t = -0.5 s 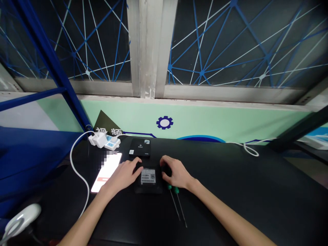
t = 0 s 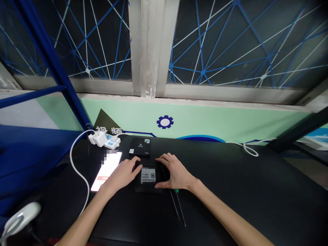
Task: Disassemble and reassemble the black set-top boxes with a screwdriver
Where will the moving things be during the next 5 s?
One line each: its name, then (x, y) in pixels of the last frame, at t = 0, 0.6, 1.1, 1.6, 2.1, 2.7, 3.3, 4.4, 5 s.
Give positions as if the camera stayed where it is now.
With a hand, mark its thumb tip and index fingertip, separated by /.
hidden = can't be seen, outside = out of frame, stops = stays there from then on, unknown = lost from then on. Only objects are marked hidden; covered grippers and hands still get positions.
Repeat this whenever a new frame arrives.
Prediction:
black set-top box: (149, 178) (150, 170) (148, 170) (145, 172) (145, 173) (145, 174) (148, 175) (147, 175) (151, 175)
left hand: (141, 165)/(141, 163) (134, 152)/(137, 151) (133, 153)/(140, 153) (134, 152)/(140, 152) (136, 153)/(139, 153) (141, 165)/(142, 160) (145, 170)/(144, 161) (146, 175)/(141, 162) (147, 168)/(134, 168)
right hand: (155, 188)/(155, 161) (155, 182)/(156, 156) (160, 175)/(156, 167) (156, 188)/(153, 178) (161, 172)/(158, 168) (164, 174)/(162, 170) (171, 172)/(170, 171) (169, 169)/(172, 172) (171, 169)/(173, 172)

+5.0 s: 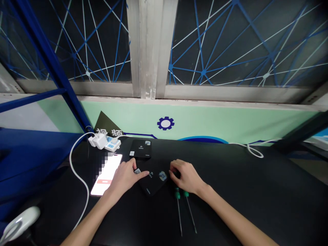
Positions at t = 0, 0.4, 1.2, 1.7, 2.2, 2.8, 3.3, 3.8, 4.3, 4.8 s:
black set-top box: (151, 178) (153, 176) (156, 179) (160, 169) (162, 156) (164, 151) stops
black set-top box: (141, 149) (141, 149) (141, 149) (141, 149) (141, 150) (143, 151) (143, 152) (142, 155) (143, 161) (143, 170)
left hand: (148, 171)/(134, 171) (149, 170)/(135, 173) (139, 164)/(145, 155) (136, 165)/(144, 156) (137, 166)/(145, 158) (140, 167)/(147, 159) (140, 166)/(147, 160) (139, 165)/(147, 162) (141, 165)/(145, 157) (143, 166)/(143, 158)
right hand: (172, 171)/(174, 175) (172, 172)/(174, 174) (155, 197)/(153, 174) (163, 181)/(154, 171) (162, 173)/(160, 160) (164, 169)/(163, 157) (163, 169)/(162, 157) (166, 167)/(162, 157) (166, 167)/(162, 157) (171, 169)/(174, 166)

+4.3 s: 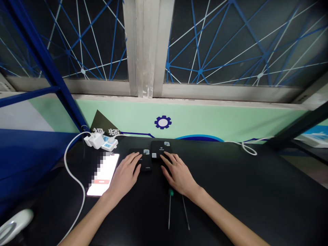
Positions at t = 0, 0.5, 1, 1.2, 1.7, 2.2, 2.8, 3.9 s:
black set-top box: (140, 160) (141, 169) (147, 179) (149, 179) (147, 176) (148, 179) (148, 179) (151, 172)
left hand: (139, 164)/(143, 156) (140, 165)/(141, 157) (149, 175)/(146, 165) (150, 174)/(147, 164) (147, 178)/(142, 161) (148, 180)/(145, 163) (146, 183)/(145, 164) (136, 160)/(136, 167)
right hand: (163, 166)/(160, 156) (168, 167)/(171, 165) (167, 177)/(172, 171) (168, 172)/(171, 167) (169, 172)/(172, 168) (169, 171)/(171, 167) (161, 174)/(160, 162) (165, 174)/(164, 162)

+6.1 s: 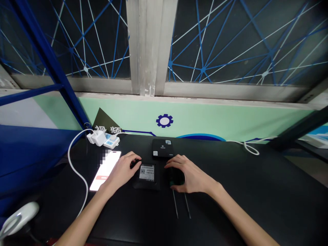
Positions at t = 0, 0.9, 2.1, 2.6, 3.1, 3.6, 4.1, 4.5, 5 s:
green and black screwdriver: (172, 186) (170, 157) (162, 158) stops
green and black screwdriver: (184, 193) (184, 193) (184, 193) (184, 184) (172, 178) (174, 169) (176, 158) (172, 157) (163, 161)
left hand: (141, 161)/(143, 161) (144, 165)/(145, 161) stops
right hand: (174, 187)/(165, 169) (172, 160)/(183, 145) (165, 165)/(178, 137) (179, 170)/(188, 169) (167, 165)/(180, 169) (173, 156)/(173, 150) (183, 152)/(191, 150) (180, 152)/(187, 151) (172, 165)/(170, 162)

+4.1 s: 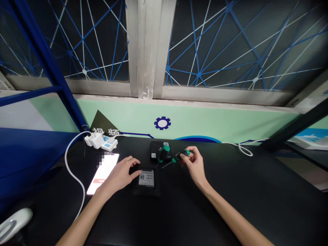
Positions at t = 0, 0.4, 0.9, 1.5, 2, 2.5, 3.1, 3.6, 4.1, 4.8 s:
green and black screwdriver: (174, 160) (170, 159) (161, 163) (162, 163) (155, 163) stops
right hand: (181, 154)/(188, 152) (178, 154)/(184, 153) (170, 167)/(168, 164) (168, 165)/(165, 162) (156, 165)/(159, 169) (154, 166)/(154, 169) (155, 165)/(157, 167) (155, 165)/(159, 167) (156, 165)/(157, 168) (156, 164)/(159, 166)

